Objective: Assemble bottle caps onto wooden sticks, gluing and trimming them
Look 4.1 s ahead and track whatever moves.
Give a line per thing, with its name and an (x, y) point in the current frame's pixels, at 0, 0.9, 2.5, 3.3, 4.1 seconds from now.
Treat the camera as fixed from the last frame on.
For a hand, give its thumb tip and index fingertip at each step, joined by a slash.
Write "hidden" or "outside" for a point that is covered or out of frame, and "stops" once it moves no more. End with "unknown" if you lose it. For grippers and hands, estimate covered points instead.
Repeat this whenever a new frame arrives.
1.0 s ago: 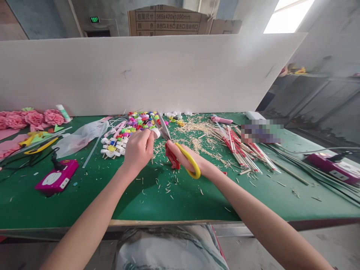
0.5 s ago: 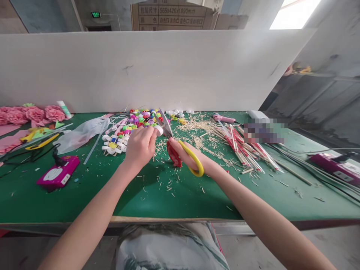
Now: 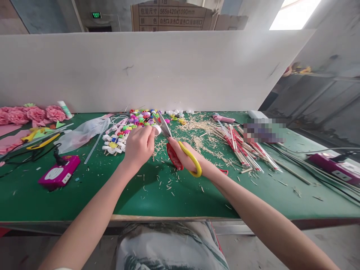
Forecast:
right hand: (166, 136)/(176, 158) (167, 135)/(177, 162) (161, 145)/(167, 154) (162, 141)/(168, 154) (166, 138)/(176, 158)

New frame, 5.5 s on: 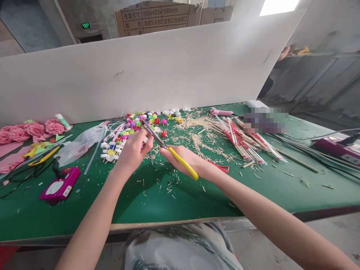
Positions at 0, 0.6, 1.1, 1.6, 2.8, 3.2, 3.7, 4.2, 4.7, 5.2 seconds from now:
white bottle cap: (146, 139) (145, 138) (148, 142) (148, 143) (145, 142) (148, 146) (148, 143) (149, 138) hidden hidden
left hand: (152, 138)/(149, 142) (153, 134)/(149, 141) (151, 133)/(150, 142) (147, 136)/(150, 142) (144, 134)/(148, 142) (147, 137)/(150, 147) (146, 132)/(149, 145) (149, 136)/(151, 144) (149, 137)/(151, 146) (156, 141)/(154, 143)

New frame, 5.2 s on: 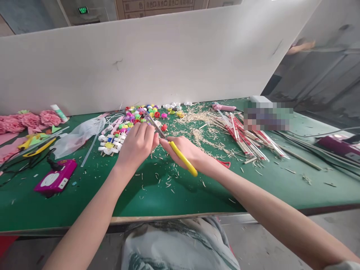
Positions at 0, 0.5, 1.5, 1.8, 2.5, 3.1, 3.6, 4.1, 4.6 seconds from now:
scissors with red and yellow handles: (172, 144) (170, 146) (169, 148) (170, 148) (171, 151) (180, 134) (199, 130) (201, 135) (201, 135)
left hand: (156, 134)/(153, 137) (147, 127)/(149, 138) (148, 133)/(150, 139) (151, 136)/(151, 141) (154, 138)/(152, 143) (153, 136)/(155, 142) (161, 142)/(159, 139) (164, 147)/(163, 140) (164, 143)/(166, 135)
right hand: (158, 141)/(172, 151) (154, 146)/(168, 151) (152, 146)/(168, 155) (152, 144)/(168, 155) (154, 149)/(168, 155) (165, 131)/(183, 146) (196, 132)/(201, 133) (172, 130)/(171, 133) (167, 136)/(167, 139)

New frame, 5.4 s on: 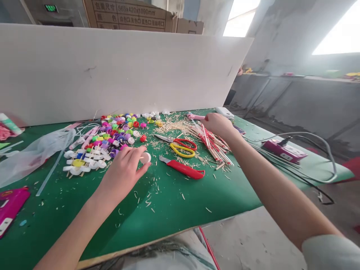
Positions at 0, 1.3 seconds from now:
white bottle cap: (145, 157) (159, 122)
left hand: (147, 163)/(148, 152) (160, 124)/(159, 122)
right hand: (202, 120)/(203, 126) (192, 116)/(194, 114)

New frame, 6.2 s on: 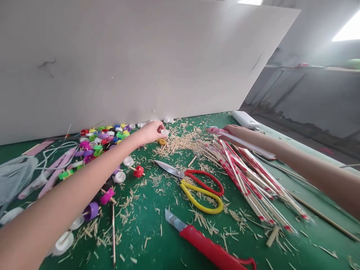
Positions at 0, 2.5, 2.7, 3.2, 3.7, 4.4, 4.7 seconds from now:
left hand: (166, 136)/(164, 133) (69, 163)/(56, 163) (110, 200)/(96, 201) outside (141, 147)/(138, 150) (140, 126)/(144, 122) (143, 127)/(145, 125)

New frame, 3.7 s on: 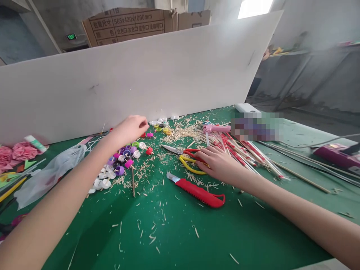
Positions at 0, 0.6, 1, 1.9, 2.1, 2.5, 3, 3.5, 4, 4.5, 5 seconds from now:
white bottle cap: hidden hidden hidden (146, 127) (140, 186) (125, 210) (138, 211) (142, 206) (141, 192) stops
thin wooden stick: (133, 181) (133, 181) (133, 181) (133, 181) (133, 181) (133, 181) (136, 180) (139, 179) (146, 186) (137, 196) (135, 194)
left hand: (148, 127)/(147, 131) (151, 121)/(154, 118) (153, 123)/(155, 121) (150, 130)/(145, 124) (140, 191)/(146, 179) (126, 212)/(129, 205) (143, 218)/(137, 211) (144, 210)/(145, 202) (141, 197)/(141, 192) stops
right hand: (195, 162)/(195, 160) (195, 158)/(194, 158) (195, 158)/(194, 158) (196, 162)/(195, 161) (195, 164)/(193, 163) (159, 179)/(165, 185) (132, 179)/(139, 179) (140, 164)/(139, 171) (139, 164)/(144, 167) (133, 168)/(141, 174) (132, 167)/(139, 178)

